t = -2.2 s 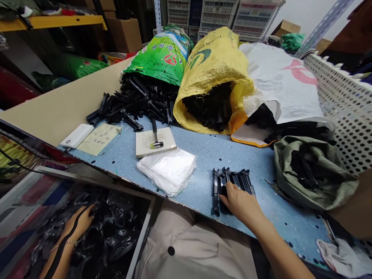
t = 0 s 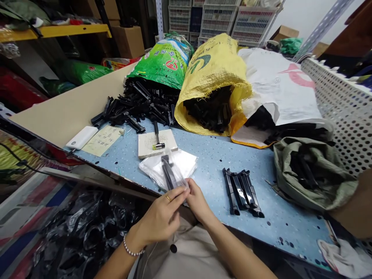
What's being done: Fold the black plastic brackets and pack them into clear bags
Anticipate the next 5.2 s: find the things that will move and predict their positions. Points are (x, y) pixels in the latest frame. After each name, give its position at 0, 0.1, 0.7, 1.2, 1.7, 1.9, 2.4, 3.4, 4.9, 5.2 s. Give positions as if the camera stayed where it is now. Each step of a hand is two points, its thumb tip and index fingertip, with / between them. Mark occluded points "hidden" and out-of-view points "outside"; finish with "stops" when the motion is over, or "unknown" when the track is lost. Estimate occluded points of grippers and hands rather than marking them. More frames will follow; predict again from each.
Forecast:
black plastic bracket bunch: (235, 191) (235, 191) (232, 191) (225, 185) (187, 158) (193, 158) (190, 181) hidden hidden hidden
black plastic bracket bunch: (251, 192) (251, 192) (251, 192) (251, 192) (251, 192) (251, 192) (251, 192) (247, 197) (200, 157) (194, 154)
clear plastic bag: hidden hidden hidden (177, 169) (172, 177) (173, 171) (174, 180) hidden hidden hidden
left hand: (175, 207)/(190, 191) (174, 211)/(187, 195) (116, 204)/(116, 206) (183, 172)/(178, 174) (177, 168)/(170, 169) (164, 167)/(171, 166) (167, 179)/(177, 164) unknown
right hand: (178, 191)/(180, 187) (176, 196)/(176, 191) (240, 197)/(237, 186) (230, 194)/(228, 185) (187, 169)/(185, 170) (193, 170)/(192, 170) (192, 190)/(188, 192) (255, 186)/(241, 181) (194, 172)/(188, 172) (190, 164)/(187, 168)

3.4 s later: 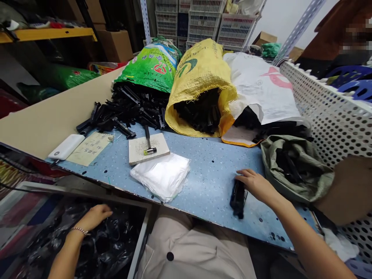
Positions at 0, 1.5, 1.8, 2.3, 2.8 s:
black plastic bracket bunch: (238, 196) (186, 163) (182, 159) (181, 159) (176, 181)
clear plastic bag: hidden (168, 175) (164, 177) (165, 177) (164, 182)
right hand: (246, 183)/(233, 180) (186, 175)/(180, 176) (182, 167)/(179, 171) (179, 168)/(177, 171) (184, 191)/(181, 194)

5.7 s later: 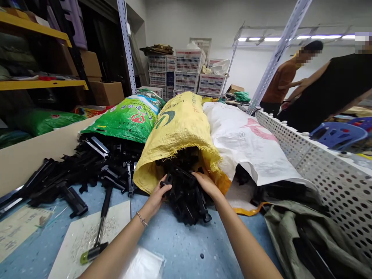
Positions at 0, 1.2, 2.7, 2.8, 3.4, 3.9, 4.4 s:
left hand: (171, 186)/(169, 176) outside outside outside outside outside outside
right hand: (193, 174)/(191, 176) outside outside outside outside unknown

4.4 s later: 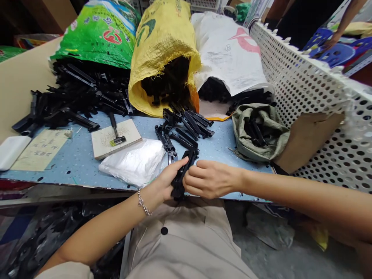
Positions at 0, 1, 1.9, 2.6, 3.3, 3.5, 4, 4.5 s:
black plastic bracket bunch: (184, 174) (156, 165) hidden hidden hidden hidden hidden hidden
black plastic bracket bunch: hidden hidden (187, 165) (171, 166) (174, 170) hidden hidden hidden
black plastic bracket bunch: hidden hidden hidden hidden (196, 128) (196, 148) (190, 165) (178, 160)
left hand: (190, 159)/(179, 172) (162, 158)/(152, 152) (196, 163)/(193, 159) (174, 158)/(175, 156) (172, 162)/(170, 154) (182, 151)/(187, 146) (197, 159)/(196, 159) (180, 149)/(185, 149)
right hand: (191, 186)/(189, 186) (189, 152)/(188, 151) (204, 155)/(201, 149) (182, 176)/(180, 179) (200, 135)/(191, 140) (203, 152)/(189, 165) (199, 140)/(198, 147) (183, 185)/(184, 185)

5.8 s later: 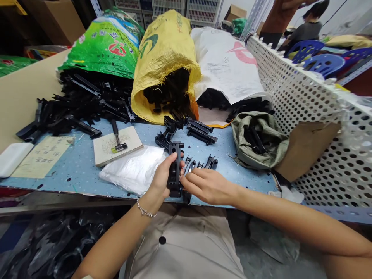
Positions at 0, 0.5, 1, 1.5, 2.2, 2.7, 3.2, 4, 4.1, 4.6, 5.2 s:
black plastic bracket bunch: (175, 168) (172, 167) (171, 155) hidden hidden hidden hidden hidden hidden hidden hidden
black plastic bracket bunch: (163, 142) (163, 142) (163, 142) (167, 142) (163, 164) (159, 167) (169, 174) hidden hidden hidden hidden
black plastic bracket bunch: hidden hidden hidden hidden hidden hidden hidden (164, 210) (162, 209) (172, 163) (154, 159)
clear plastic bag: hidden hidden hidden hidden hidden hidden hidden hidden hidden (146, 167) (140, 172)
left hand: (176, 154)/(183, 156) (173, 152)/(179, 154) (178, 162)/(170, 150) (178, 166)/(174, 158) (174, 156)/(175, 153) (170, 156)/(172, 152) (173, 163)/(173, 164) (169, 196)/(179, 216) (166, 195)/(176, 215) (149, 169)/(147, 171) (142, 166)/(141, 168)
right hand: (188, 189)/(181, 186) (184, 186)/(181, 182) (200, 173)/(200, 171) (176, 151)/(177, 148) (183, 150)/(182, 145) (174, 189)/(178, 188) (197, 182)/(204, 166) (183, 213)/(172, 192) (185, 214)/(173, 192) (175, 179)/(173, 172) (159, 172)/(157, 171)

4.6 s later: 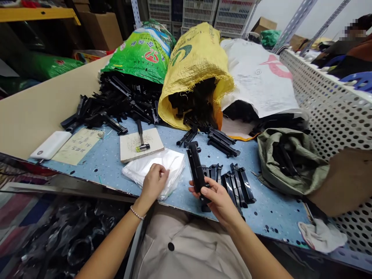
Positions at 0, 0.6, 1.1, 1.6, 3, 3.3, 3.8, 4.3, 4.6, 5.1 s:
black plastic bracket bunch: (197, 172) (179, 164) (177, 156) (173, 180) hidden hidden hidden hidden hidden hidden
clear plastic bag: (167, 170) (162, 175) (159, 174) (159, 180) hidden hidden hidden hidden hidden hidden
black plastic bracket bunch: hidden hidden hidden hidden (185, 173) (194, 164) (196, 158) (185, 179) (181, 177) (190, 176)
left hand: (169, 173)/(167, 175) (165, 170)/(162, 171) (146, 171)/(150, 171) (154, 177)/(162, 163) (169, 174)/(171, 178) (170, 174)/(171, 172) (170, 169)/(164, 171) (163, 169)/(166, 168) (159, 171)/(165, 167) (166, 169)/(165, 172)
right hand: (200, 190)/(196, 181) (184, 180)/(180, 177) (180, 165)/(180, 167) (180, 181)/(169, 194) (191, 181)/(179, 179) (206, 159)/(200, 159) (202, 167)/(195, 171) (190, 190)/(192, 187) (190, 182)/(188, 187) (199, 180)/(195, 186)

